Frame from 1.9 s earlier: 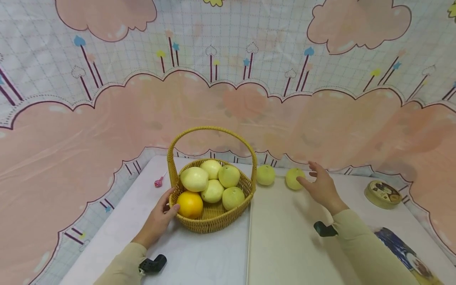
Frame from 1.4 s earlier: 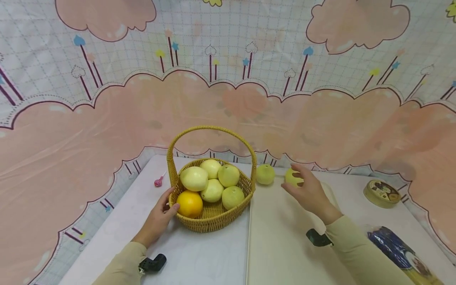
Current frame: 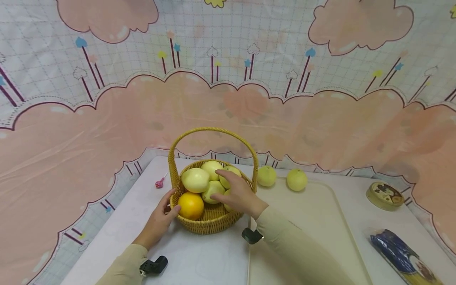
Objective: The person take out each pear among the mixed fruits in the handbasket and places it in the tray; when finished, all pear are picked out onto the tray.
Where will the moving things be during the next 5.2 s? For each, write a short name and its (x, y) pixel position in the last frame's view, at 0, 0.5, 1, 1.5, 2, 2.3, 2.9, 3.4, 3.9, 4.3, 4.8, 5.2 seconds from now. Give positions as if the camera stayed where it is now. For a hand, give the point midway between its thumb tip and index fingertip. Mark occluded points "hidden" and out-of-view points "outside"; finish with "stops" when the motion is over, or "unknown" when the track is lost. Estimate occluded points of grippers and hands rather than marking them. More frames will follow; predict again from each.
pale yellow-green pear: (195, 180) (195, 180) (194, 180) (196, 181) (207, 181) (211, 184) (216, 184) (223, 186) (237, 195) (250, 200) (270, 200) (276, 197)
right hand: (209, 183) (197, 177) (191, 176) (191, 178) (203, 179) (207, 181) (212, 182) (216, 183) (230, 191) (245, 198) (265, 199) (270, 195)

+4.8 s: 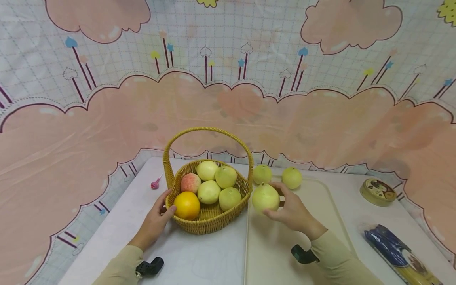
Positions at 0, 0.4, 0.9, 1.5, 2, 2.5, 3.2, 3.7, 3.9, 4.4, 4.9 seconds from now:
pale yellow-green pear: (265, 199) (271, 195) (268, 192) (264, 191) (264, 192) (261, 191) stops
right hand: (260, 197) (266, 193) (264, 190) (261, 191) (264, 188) (260, 187) (264, 185) (262, 184) (256, 188) (235, 194) (222, 190)

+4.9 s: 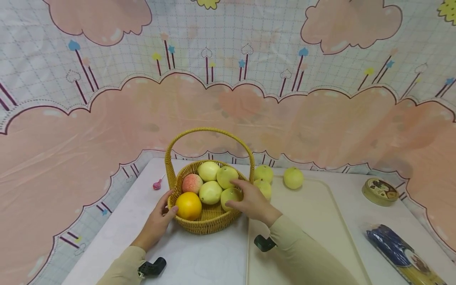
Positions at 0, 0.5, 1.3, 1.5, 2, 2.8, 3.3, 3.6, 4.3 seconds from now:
right hand: (223, 190) (219, 191) (217, 196) (217, 197) (216, 200) (216, 198) (216, 192) (223, 194) (226, 198)

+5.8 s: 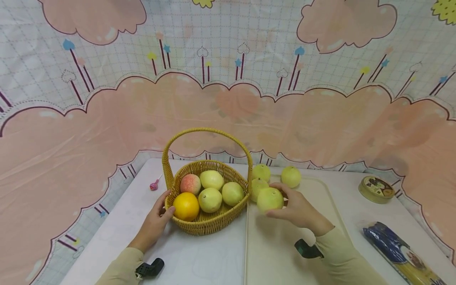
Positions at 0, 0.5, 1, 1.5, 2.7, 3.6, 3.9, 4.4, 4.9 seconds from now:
yellow-green pear: (270, 201) (290, 198) (295, 197) (297, 197) (295, 193) stops
right hand: (263, 199) (283, 195) (289, 193) (290, 193) (291, 190) (295, 185) (296, 180) (276, 183) (243, 190)

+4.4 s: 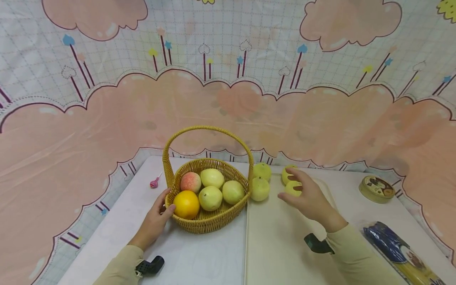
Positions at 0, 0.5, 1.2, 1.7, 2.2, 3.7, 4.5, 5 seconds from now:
right hand: (277, 182) (244, 188) (209, 193) (202, 193) (201, 193) (201, 196) stops

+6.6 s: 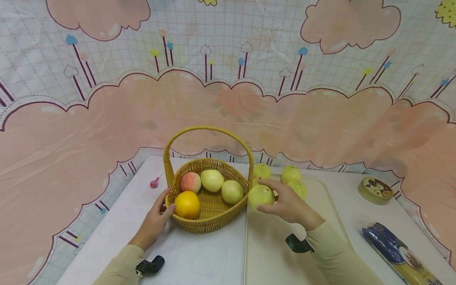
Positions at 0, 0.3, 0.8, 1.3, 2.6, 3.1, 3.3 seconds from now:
yellow-green pear: (261, 198) (264, 202) (264, 207) (261, 208) (260, 212) stops
right hand: (252, 194) (256, 198) (256, 203) stops

